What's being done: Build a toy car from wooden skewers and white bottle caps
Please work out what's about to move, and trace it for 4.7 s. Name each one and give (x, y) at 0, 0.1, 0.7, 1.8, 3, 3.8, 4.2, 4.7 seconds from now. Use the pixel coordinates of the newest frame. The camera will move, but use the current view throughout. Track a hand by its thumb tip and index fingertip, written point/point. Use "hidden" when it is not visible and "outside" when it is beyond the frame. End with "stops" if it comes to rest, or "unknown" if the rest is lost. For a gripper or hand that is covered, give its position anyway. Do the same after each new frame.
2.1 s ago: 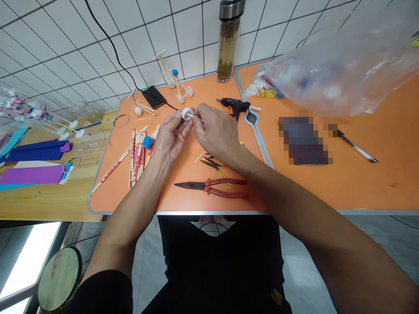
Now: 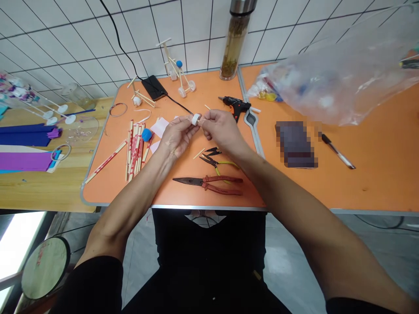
white bottle cap: (196, 120) (195, 119) (196, 121) (200, 110) (183, 109) (183, 111) stops
yellow and black snips: (215, 152) (215, 152) (215, 152) (215, 152) (222, 152) (230, 138) (200, 116) (198, 117)
left hand: (193, 117)/(193, 118) (193, 117)/(193, 118) (193, 118)/(191, 120) (206, 114)/(196, 106) (179, 105)/(177, 102) (178, 105)/(180, 104) (179, 108)/(182, 106) (181, 110)/(184, 109)
right hand: (198, 121)/(203, 126) (197, 120)/(203, 126) (198, 123)/(202, 128) (197, 114)/(200, 120) (226, 153)/(226, 153) (231, 133)/(231, 139) (203, 112)/(207, 126) (205, 125)/(197, 111)

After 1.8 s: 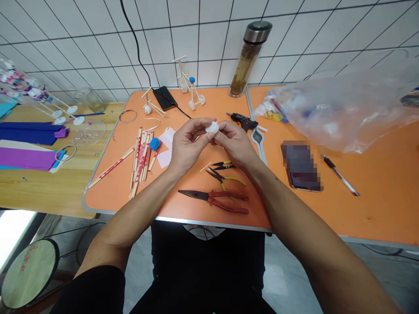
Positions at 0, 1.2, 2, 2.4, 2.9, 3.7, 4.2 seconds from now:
white bottle cap: (213, 127) (194, 123) (194, 124) (194, 125) stops
yellow and black snips: (225, 165) (228, 167) (239, 156) (214, 134) (209, 133) (205, 133) (205, 137)
left hand: (219, 132)/(210, 124) (190, 119)/(189, 116) (189, 119)/(192, 117) (190, 122)/(194, 120) (192, 123)/(196, 123) (192, 120)/(193, 125) (195, 123)/(193, 126)
right hand: (210, 132)/(211, 136) (232, 168)/(232, 168) (239, 151)/(239, 156) (216, 130)/(217, 142) (215, 141)/(207, 126) (218, 143)/(206, 127) (206, 141)/(199, 139)

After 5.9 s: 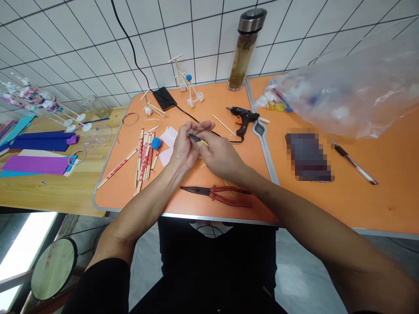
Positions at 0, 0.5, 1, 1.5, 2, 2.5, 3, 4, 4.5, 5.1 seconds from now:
left hand: (191, 120)/(195, 129) (190, 120)/(194, 129) (193, 113)/(199, 125) (196, 119)/(199, 131) (194, 118)/(203, 127) (194, 120)/(200, 128) (193, 118)/(199, 128) (191, 115)/(197, 130) stops
right hand: (200, 143)/(191, 137) (202, 144)/(192, 136) (207, 142)/(198, 134) (199, 141)/(196, 145) (202, 138)/(198, 142) (200, 141)/(193, 143) (201, 144)/(194, 139) stops

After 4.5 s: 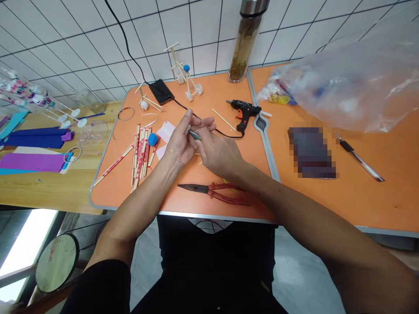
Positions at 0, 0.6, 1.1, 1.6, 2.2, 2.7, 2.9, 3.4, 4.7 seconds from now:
right hand: (198, 142)/(193, 134) (200, 145)/(194, 134) (198, 142)/(193, 136) (197, 140)/(193, 136) (199, 142)/(195, 131) (199, 133)/(195, 140) (200, 139)/(196, 132) (204, 144)/(196, 130) (199, 136)/(196, 145)

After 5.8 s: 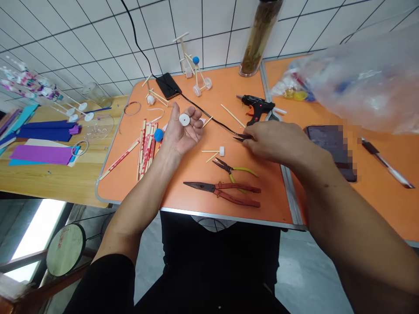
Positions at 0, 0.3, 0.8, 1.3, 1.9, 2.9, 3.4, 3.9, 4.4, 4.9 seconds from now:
white bottle cap: (185, 120) (187, 121) (190, 122) (203, 121) (220, 118) (220, 117) (222, 115) (222, 117) (220, 117) (219, 119)
short skewer with white cap wheel: (217, 151) (217, 151) (208, 152) (221, 125) (224, 123) (225, 120) (225, 119) (225, 121) (223, 122) (221, 123)
yellow and black snips: (245, 138) (253, 155) stops
left hand: (170, 94)/(194, 104) (171, 98)/(197, 105) (182, 96)/(202, 108) (204, 127)/(210, 110) (226, 123)/(223, 110) (222, 114)/(216, 117) (222, 111)/(218, 115) (221, 115)/(217, 118) (220, 116)/(218, 119) (221, 119)/(219, 122)
right hand: (248, 140)/(248, 141) (233, 138)/(233, 139) (220, 150)/(215, 151) (228, 128)/(224, 129) (232, 126)/(225, 124) (236, 124)/(228, 126) (234, 125)/(228, 127) (228, 121)/(228, 130) (226, 123)/(226, 129) (222, 126)/(225, 131)

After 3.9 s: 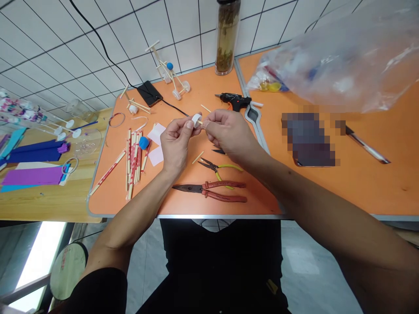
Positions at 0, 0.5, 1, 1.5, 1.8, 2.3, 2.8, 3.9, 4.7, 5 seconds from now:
white bottle cap: (196, 120) (195, 120) (194, 122) (195, 124) (198, 124) (200, 124) (199, 129) (197, 125) (187, 122) (186, 122)
short skewer with white cap wheel: (201, 123) (199, 124) (198, 126) (200, 125) (202, 124) (204, 123) hidden (212, 120) (204, 116) (203, 117)
left hand: (194, 118)/(193, 122) (194, 119)/(194, 122) (195, 122)/(196, 125) (193, 123)/(196, 127) (195, 124)/(198, 125) (195, 116)/(198, 119) (197, 126)/(203, 123) (196, 117)/(201, 119) (193, 120)/(190, 116) (191, 120)/(189, 116)
right hand: (204, 123)/(205, 132) (202, 125)/(203, 131) (200, 128)/(203, 132) (201, 130)/(201, 135) (194, 128)/(204, 130) (195, 124)/(205, 129) (192, 129)/(205, 129) (193, 124)/(206, 126) (196, 122)/(199, 115) (196, 124)/(197, 116)

